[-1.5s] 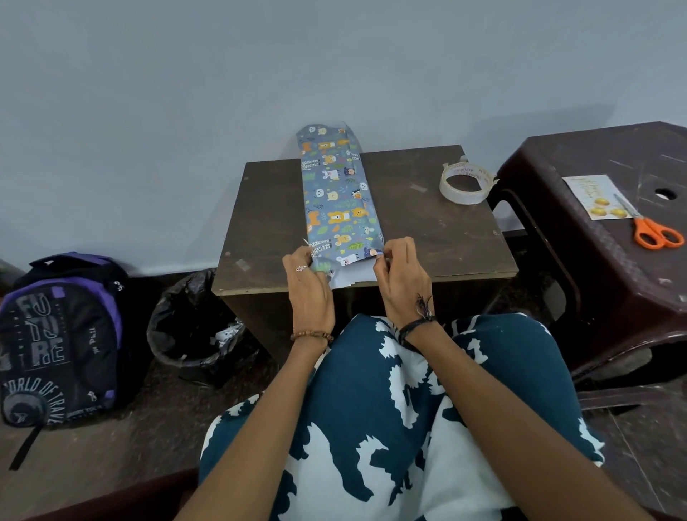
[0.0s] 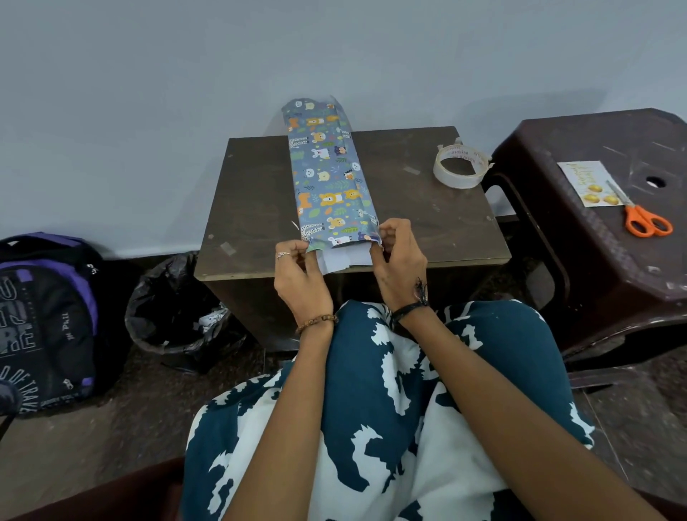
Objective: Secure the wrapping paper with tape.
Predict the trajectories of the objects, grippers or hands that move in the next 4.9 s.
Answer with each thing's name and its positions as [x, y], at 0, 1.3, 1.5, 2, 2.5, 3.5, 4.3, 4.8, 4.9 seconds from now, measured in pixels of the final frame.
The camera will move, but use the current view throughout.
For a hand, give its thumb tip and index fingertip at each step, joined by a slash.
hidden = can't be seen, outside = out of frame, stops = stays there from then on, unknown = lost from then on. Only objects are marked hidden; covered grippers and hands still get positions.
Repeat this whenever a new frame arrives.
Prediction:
left hand: [307, 252]/[304, 245] [296, 242]/[305, 211] [296, 244]/[303, 213] [304, 244]/[306, 222] [305, 241]/[310, 226] [298, 240]/[312, 246] [315, 250]/[311, 250] [307, 237]/[310, 238] [306, 236]/[309, 237]
right hand: [376, 241]/[381, 230] [381, 237]/[367, 212] [378, 235]/[364, 215] [373, 235]/[365, 216] [371, 228]/[368, 215] [374, 227]/[369, 239] [372, 240]/[363, 243] [355, 230]/[373, 228] [355, 231]/[373, 226]

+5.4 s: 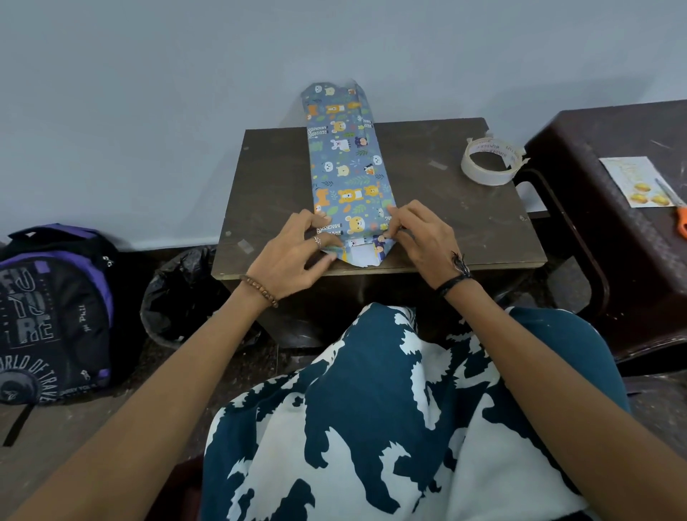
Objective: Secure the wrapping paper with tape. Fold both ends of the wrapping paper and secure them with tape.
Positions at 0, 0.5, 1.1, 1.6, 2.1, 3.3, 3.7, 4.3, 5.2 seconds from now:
box in blue patterned wrapping paper: [348, 171] [347, 169] [347, 169] [347, 167] [346, 167] [348, 162] [350, 162] [352, 159] [353, 156]
roll of clear tape: [492, 161] [492, 161] [492, 161] [492, 161] [492, 161] [492, 161] [492, 161] [492, 161] [445, 210]
left hand: [334, 251]/[338, 240] [344, 237]/[336, 236] [340, 237]/[336, 240] [344, 243]/[334, 220] [341, 236]/[338, 221] [379, 229]/[374, 195] [380, 223]/[375, 197] [382, 223]/[378, 197] [385, 218]/[378, 197]
right hand: [395, 222]/[393, 231] [396, 232]/[383, 236] [382, 240]/[387, 232] [385, 228]/[390, 230] [385, 247]/[396, 205] [392, 230]/[385, 208] [391, 233]/[384, 206] [450, 192]/[443, 184] [421, 220]/[425, 206]

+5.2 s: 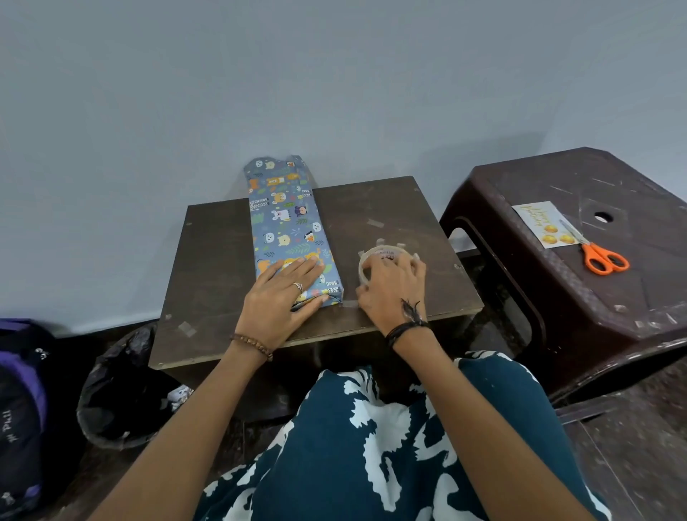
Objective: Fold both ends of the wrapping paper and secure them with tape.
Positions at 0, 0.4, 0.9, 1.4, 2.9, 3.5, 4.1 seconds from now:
orange-handled scissors: [591, 250] [591, 250] [591, 250] [588, 251] [378, 286] [383, 284] [376, 272]
right hand: [363, 279]/[365, 265] [390, 237]/[389, 233] [552, 230]/[544, 233] [600, 247]/[620, 243] [366, 277]/[370, 301] [377, 280]/[404, 263] [370, 270]/[394, 262]

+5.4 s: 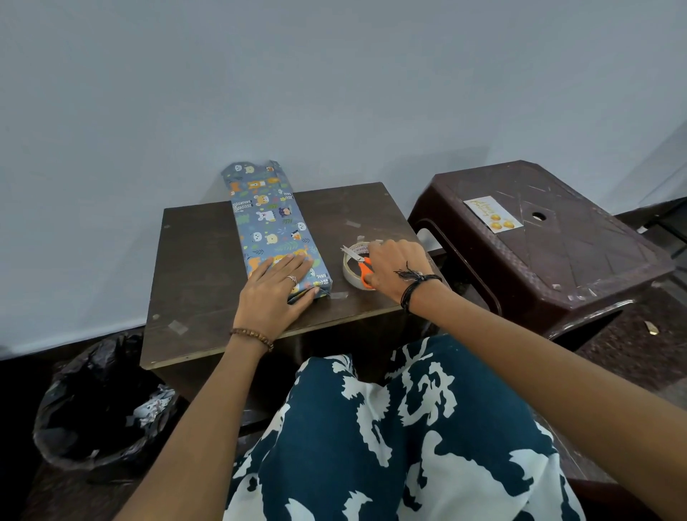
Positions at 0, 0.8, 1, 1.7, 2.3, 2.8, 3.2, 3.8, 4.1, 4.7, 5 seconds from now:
orange-handled scissors: [364, 265] [370, 254] [395, 244] [404, 267] stops
left hand: [313, 284]/[305, 262] [312, 284]/[305, 262] [313, 284]/[306, 262] [316, 278]/[306, 264] [302, 305]/[304, 276] [299, 291]/[292, 291] [312, 292]/[308, 251] [317, 283]/[310, 262] stops
right hand: [365, 262]/[376, 252] [370, 255]/[386, 250] [399, 240]/[415, 243] [418, 257]/[416, 260] [322, 296]/[324, 284] [324, 284]/[323, 289] [322, 281]/[323, 288] [327, 284]/[322, 277] [326, 278]/[322, 278] [361, 237]/[372, 232] [365, 232]/[371, 232]

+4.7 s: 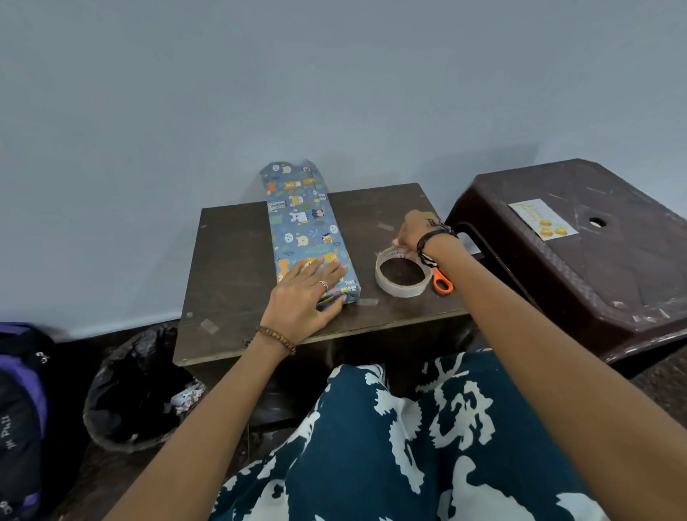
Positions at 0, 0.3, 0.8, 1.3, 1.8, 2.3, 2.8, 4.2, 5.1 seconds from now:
box in blue patterned wrapping paper: [304, 230] [304, 231] [304, 231] [305, 232] [307, 231] [308, 230] [307, 231] [321, 228] [321, 227]
small piece of clear tape: hidden [396, 240] [384, 224] [379, 275] [359, 292] [357, 291] [352, 293] [375, 265] [369, 269]
left hand: [341, 292]/[339, 271] [342, 291]/[339, 270] [342, 291]/[339, 271] [343, 291]/[343, 270] [343, 292]/[344, 266] [341, 288]/[339, 283] [338, 289]/[343, 279] [363, 273]/[359, 257] [364, 264]/[365, 258]
right hand: [393, 242]/[406, 237] [399, 236]/[405, 237] [405, 222]/[391, 206] [392, 268]/[385, 271] [367, 287]/[364, 282] [365, 292]/[361, 285] [360, 294]/[357, 288] [383, 261]/[381, 256] [376, 272]/[375, 263]

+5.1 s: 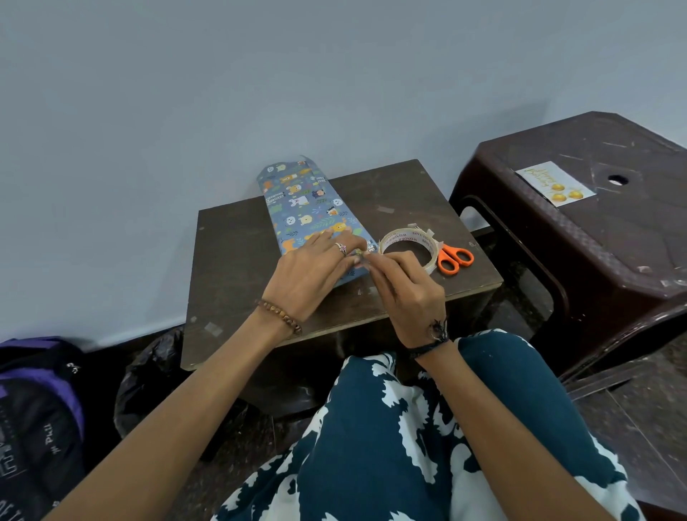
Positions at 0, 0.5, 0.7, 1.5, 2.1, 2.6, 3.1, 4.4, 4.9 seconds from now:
small piece of clear tape: [364, 257] [365, 266] [360, 279] [357, 279] hidden hidden hidden hidden hidden
small piece of clear tape: hidden hidden hidden hidden hidden hidden [404, 228] [346, 268] [337, 274]
left hand: [356, 252]/[360, 246] [360, 265]/[359, 257] [348, 280]/[353, 275] [345, 275]/[349, 258] [353, 267]/[367, 228] [368, 266]/[377, 230] [368, 255]/[369, 249] [323, 316]/[292, 259] [314, 299]/[295, 263]
right hand: [372, 259]/[370, 250] [376, 283]/[362, 268] [370, 299]/[355, 282] [377, 303]/[353, 282] [396, 243]/[388, 240] [398, 216]/[420, 240] [399, 225]/[407, 227] [336, 260]/[331, 267] [330, 269]/[335, 270]

